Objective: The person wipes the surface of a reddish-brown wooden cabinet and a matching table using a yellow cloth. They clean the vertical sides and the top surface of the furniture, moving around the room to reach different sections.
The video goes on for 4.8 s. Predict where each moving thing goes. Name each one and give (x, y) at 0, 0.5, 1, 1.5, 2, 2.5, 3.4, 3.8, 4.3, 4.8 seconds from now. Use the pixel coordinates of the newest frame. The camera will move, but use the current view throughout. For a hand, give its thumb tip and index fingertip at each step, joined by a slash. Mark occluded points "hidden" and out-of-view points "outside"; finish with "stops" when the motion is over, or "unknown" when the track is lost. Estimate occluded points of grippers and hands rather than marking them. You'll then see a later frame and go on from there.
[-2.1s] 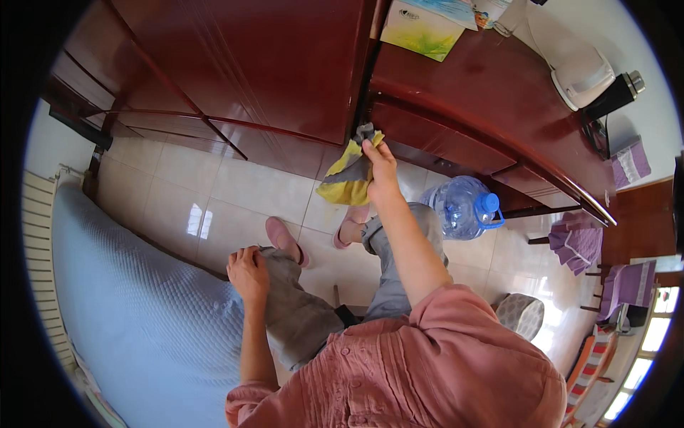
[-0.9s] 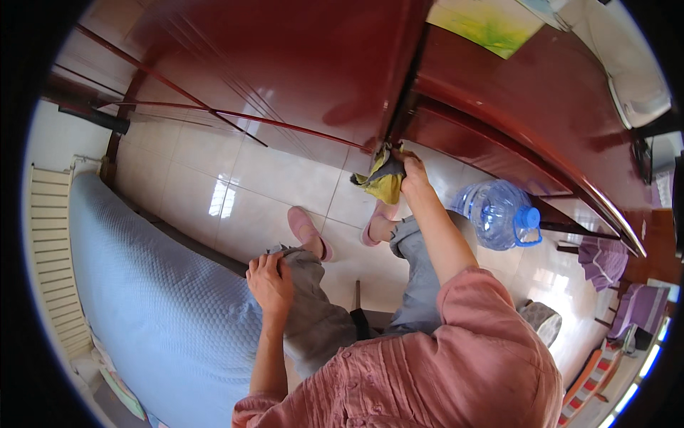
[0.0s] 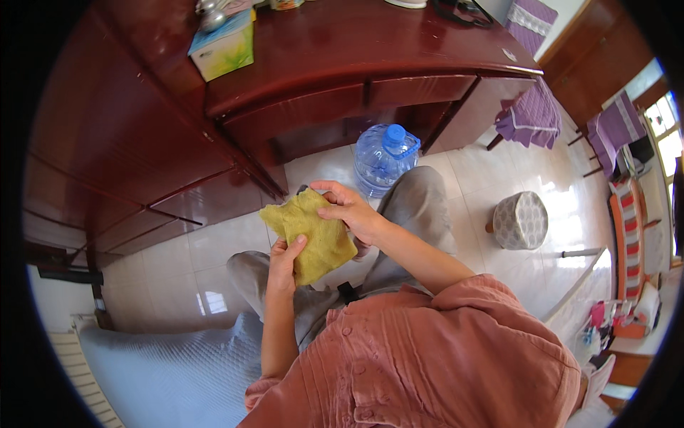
yellow and gray cleaning cloth: (312, 235) (366, 207) (429, 171) (460, 80) (505, 90) (445, 97) (409, 46) (444, 35) (398, 71) (413, 179)
left hand: (303, 236)/(301, 222) (363, 197)/(358, 187) (383, 128)/(383, 117) (366, 48)/(357, 34) (368, 48)/(358, 35) (367, 46)/(358, 34) (349, 39)/(346, 25) (362, 40)/(352, 21) (329, 19)/(321, 12) (396, 181)/(393, 175)
right hand: (319, 212)/(310, 188) (391, 197)/(370, 184) (442, 166)/(434, 161) (446, 91)/(457, 82) (504, 96)/(512, 89) (457, 99)/(463, 89) (413, 57)/(407, 49) (425, 34)/(422, 31) (395, 83)/(389, 72) (428, 165)/(414, 165)

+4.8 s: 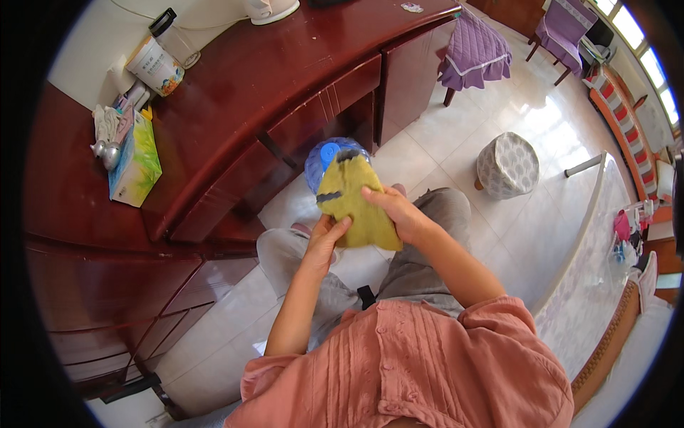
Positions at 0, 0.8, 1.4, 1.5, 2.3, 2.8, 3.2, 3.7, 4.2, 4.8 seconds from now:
yellow and gray cleaning cloth: (357, 203) (279, 157) (360, 91) (375, 83) (343, 113) (345, 105) (332, 97) (372, 72) (247, 167) (228, 188)
left hand: (341, 214)/(341, 202) (264, 148)/(262, 144) (359, 81)/(356, 80) (374, 71)/(370, 72) (336, 104)/(336, 102) (328, 95)/(330, 95) (314, 89)/(316, 88) (357, 61)/(357, 63) (212, 179)/(219, 170) (201, 196)/(204, 191)
right hand: (363, 187)/(352, 189) (440, 182)/(438, 175) (438, 186)/(438, 182) (439, 185)/(438, 183) (439, 188)/(438, 186) (441, 188)/(441, 187) (442, 188)/(442, 187) (442, 185)/(441, 184) (441, 186)/(440, 185) (434, 187)/(433, 186)

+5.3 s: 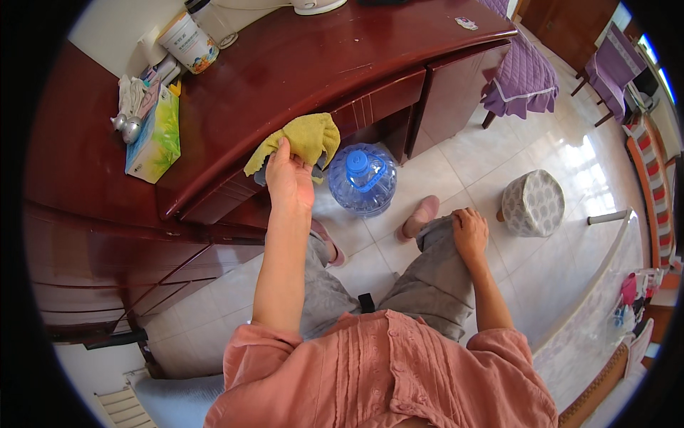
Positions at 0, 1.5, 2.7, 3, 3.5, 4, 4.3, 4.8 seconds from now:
yellow and gray cleaning cloth: (298, 143) (200, 218) (340, 223) (395, 149) (370, 136) (271, 197) (245, 213) (206, 249)
left hand: (282, 135)/(287, 132) (175, 228)/(180, 219) (295, 219)/(304, 215) (353, 168)/(362, 164) (348, 149)/(355, 144) (253, 216)/(260, 205) (238, 232)/(243, 224) (209, 268)/(213, 262)
right hand: (456, 216)/(456, 216) (460, 218)/(459, 215) (399, 192)/(392, 188) (442, 109)/(437, 102) (398, 103)/(392, 85) (281, 165)/(272, 149) (243, 201)/(241, 191) (204, 232)/(201, 225)

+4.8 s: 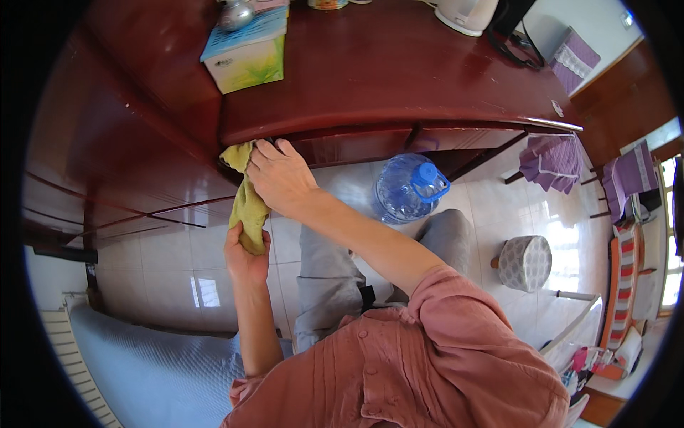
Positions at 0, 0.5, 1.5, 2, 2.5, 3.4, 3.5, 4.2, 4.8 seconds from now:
yellow and gray cleaning cloth: (248, 198) (369, 173) (408, 230) (422, 191) (443, 42) (398, 37) (390, 37) (501, 83) (520, 83)
left hand: (238, 221)/(242, 215) (340, 191)/(340, 177) (326, 230)/(322, 233) (316, 146)/(325, 126) (355, 38)/(340, 16) (324, 87)/(316, 63) (326, 87)/(318, 63) (325, 82)/(306, 60) (321, 84)/(305, 63)
right hand: (260, 179)/(257, 169) (391, 161)/(400, 138) (488, 204)/(480, 194) (531, 121)/(522, 118) (527, 36)/(523, 30) (377, 44)/(385, 24) (367, 44)/(374, 24) (498, 88)/(502, 74) (507, 81)/(512, 68)

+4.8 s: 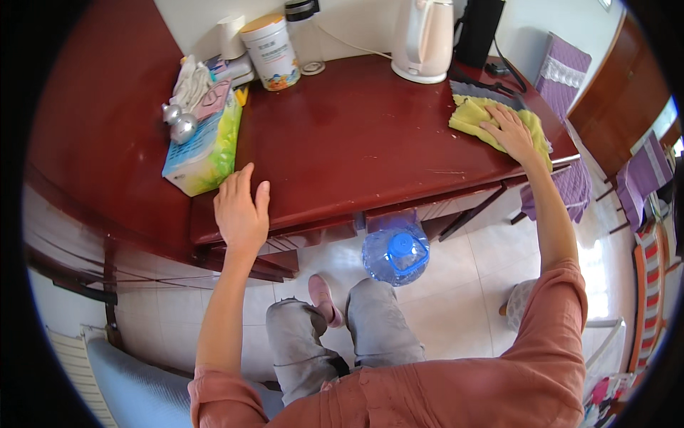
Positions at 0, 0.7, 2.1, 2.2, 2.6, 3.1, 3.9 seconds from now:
yellow and gray cleaning cloth: (498, 124) (315, 109) (290, 204) (307, 200) (258, 219) (329, 194) (153, 342)
left hand: (265, 184)/(250, 165) (273, 185)/(256, 161) (207, 412)/(215, 414) (214, 419)/(223, 422) (217, 416)/(225, 421) (214, 413)/(220, 417) (242, 409)/(239, 409)
right hand: (481, 126)/(488, 108) (284, 122)/(297, 97) (311, 214)/(280, 200) (323, 213)/(291, 195) (261, 222)/(229, 209) (343, 202)/(316, 185) (139, 326)/(151, 329)

